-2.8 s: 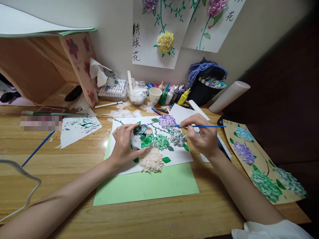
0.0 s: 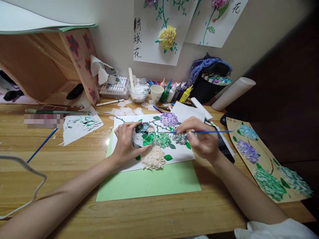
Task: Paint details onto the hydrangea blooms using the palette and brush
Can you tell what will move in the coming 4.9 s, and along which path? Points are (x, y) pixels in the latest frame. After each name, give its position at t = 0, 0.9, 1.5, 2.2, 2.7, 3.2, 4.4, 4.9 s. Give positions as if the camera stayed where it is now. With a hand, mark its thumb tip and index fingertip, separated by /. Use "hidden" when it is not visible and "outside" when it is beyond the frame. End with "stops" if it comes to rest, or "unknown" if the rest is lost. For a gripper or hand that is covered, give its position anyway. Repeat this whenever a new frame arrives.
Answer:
blue fine paintbrush: (196, 132) (192, 119) (189, 118) stops
right hand: (186, 131)/(179, 134) (187, 122)/(186, 124) (185, 121)/(184, 123) stops

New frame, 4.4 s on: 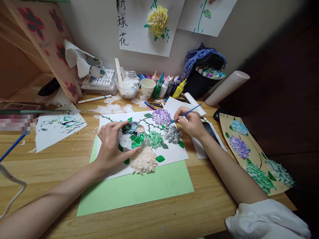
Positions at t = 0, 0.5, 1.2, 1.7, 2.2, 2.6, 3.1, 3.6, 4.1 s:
small paint palette: (132, 136) (131, 136) (131, 135) (106, 112) (89, 114) (83, 116) (89, 119) (51, 102) (57, 105)
blue fine paintbrush: (182, 116) (182, 116) (200, 102) (226, 59) (152, 89) (135, 101) (124, 114) (118, 105) (113, 116)
left hand: (138, 145)/(129, 122) (138, 144)/(129, 122) (137, 143)/(128, 122) (120, 123)/(100, 101) (98, 130)/(89, 100) (90, 134)/(87, 101) (93, 138)/(94, 105) (66, 121)/(55, 89) (68, 123)/(58, 93)
right hand: (177, 118)/(176, 121) (177, 118)/(176, 122) (197, 100)/(191, 102) (194, 61)/(171, 73) (130, 87)/(120, 98) (121, 99)/(114, 107) (106, 118)/(100, 127) (108, 103)/(102, 111) (108, 116)/(110, 119)

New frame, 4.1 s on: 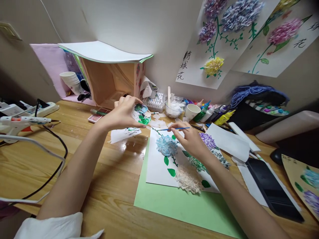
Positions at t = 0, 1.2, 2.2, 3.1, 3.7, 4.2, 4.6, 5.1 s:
right hand: (172, 129)/(169, 131) (170, 130)/(167, 131) (171, 129)/(167, 132) (171, 129)/(168, 131) (176, 125)/(173, 131) (174, 126)/(172, 134) (175, 126)/(172, 134) (179, 122)/(175, 127)

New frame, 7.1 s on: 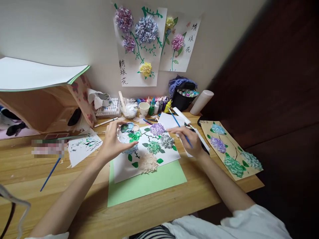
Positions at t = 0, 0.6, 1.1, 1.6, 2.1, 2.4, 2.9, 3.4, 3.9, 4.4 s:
small paint palette: (128, 133) (121, 148) (80, 163) (70, 166) (67, 165) stops
blue fine paintbrush: (180, 127) (173, 146) (137, 131) (91, 157) (96, 144) (122, 109) (153, 103) (148, 103) (139, 110) (139, 116)
paint-stained white tissue: (97, 98) (97, 98) (97, 98) (97, 98) (97, 98) (97, 98) (91, 93) (128, 103) (126, 104) (121, 109)
left hand: (137, 141)/(128, 124) (129, 153)/(117, 138) (87, 167)/(70, 159) (81, 169)/(61, 163) (84, 172)/(89, 170) (92, 122)/(93, 125) (100, 94)/(95, 92) (122, 105)/(123, 113) (117, 103)/(116, 103) (118, 103)/(114, 102)
right hand: (177, 134)/(171, 134) (176, 155)/(172, 157) (140, 147)/(135, 149) (87, 160)/(84, 161) (98, 146)/(94, 147) (127, 109)/(126, 110) (160, 104)/(159, 103) (163, 106)/(157, 106) (149, 114)/(144, 113) (144, 119)/(141, 119)

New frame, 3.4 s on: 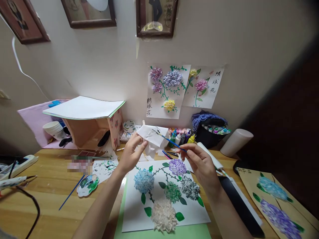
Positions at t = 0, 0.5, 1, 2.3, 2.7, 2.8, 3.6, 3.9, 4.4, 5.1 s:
blue fine paintbrush: (172, 142) (161, 146) (159, 153) (158, 154) (156, 155) (158, 154) (159, 156) (157, 155) (172, 144) (170, 147)
paint-stained white tissue: (152, 137) (150, 139) (145, 142) (147, 143) (136, 136) (133, 136) (139, 136) (141, 136) (124, 130) (129, 126)
left hand: (147, 141)/(146, 148) (143, 139)/(142, 137) (144, 139)/(140, 136) (148, 143)/(144, 139) (136, 137)/(133, 135) (134, 136)/(130, 134) (142, 138)/(139, 135) (144, 139)/(140, 137) (124, 128)/(123, 129) (127, 115)/(125, 116)
right hand: (187, 150)/(181, 147) (172, 153)/(166, 150) (166, 159)/(162, 157) (165, 157)/(162, 159) (165, 164)/(161, 159) (167, 164)/(162, 158) (167, 159)/(163, 157) (164, 159)/(159, 165) (178, 150)/(173, 152) (175, 152)/(168, 154)

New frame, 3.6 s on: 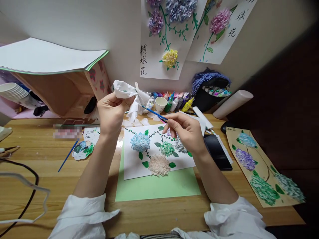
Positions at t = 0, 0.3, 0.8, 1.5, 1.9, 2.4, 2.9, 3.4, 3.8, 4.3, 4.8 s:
small paint palette: (83, 151) (83, 151) (83, 151) (83, 151) (83, 151) (81, 154) (83, 153) (83, 153) (85, 144) (155, 116) (158, 109)
blue fine paintbrush: (159, 116) (156, 116) (176, 101) (175, 105) (173, 111) (103, 147) (99, 146) (104, 149) stops
paint-stained white tissue: (132, 98) (134, 97) (111, 93) (117, 90) stops
left hand: (136, 96)/(132, 93) (138, 97)/(133, 95) (109, 89)/(109, 90) (111, 72)/(109, 74) (80, 113)/(86, 110) (93, 160)/(79, 142) (90, 158)/(77, 147) (89, 159)/(76, 147) (90, 149)/(79, 138) (158, 124)/(150, 109) (162, 117)/(155, 102)
right hand: (167, 120)/(161, 119) (163, 120)/(156, 128) (181, 109)/(173, 113) (178, 111)/(168, 116) (171, 123)/(167, 125) (113, 149)/(112, 149) (106, 152)/(109, 146) (128, 143)/(127, 140) (184, 113)/(182, 115) (190, 92)/(193, 89) (185, 93)/(188, 90)

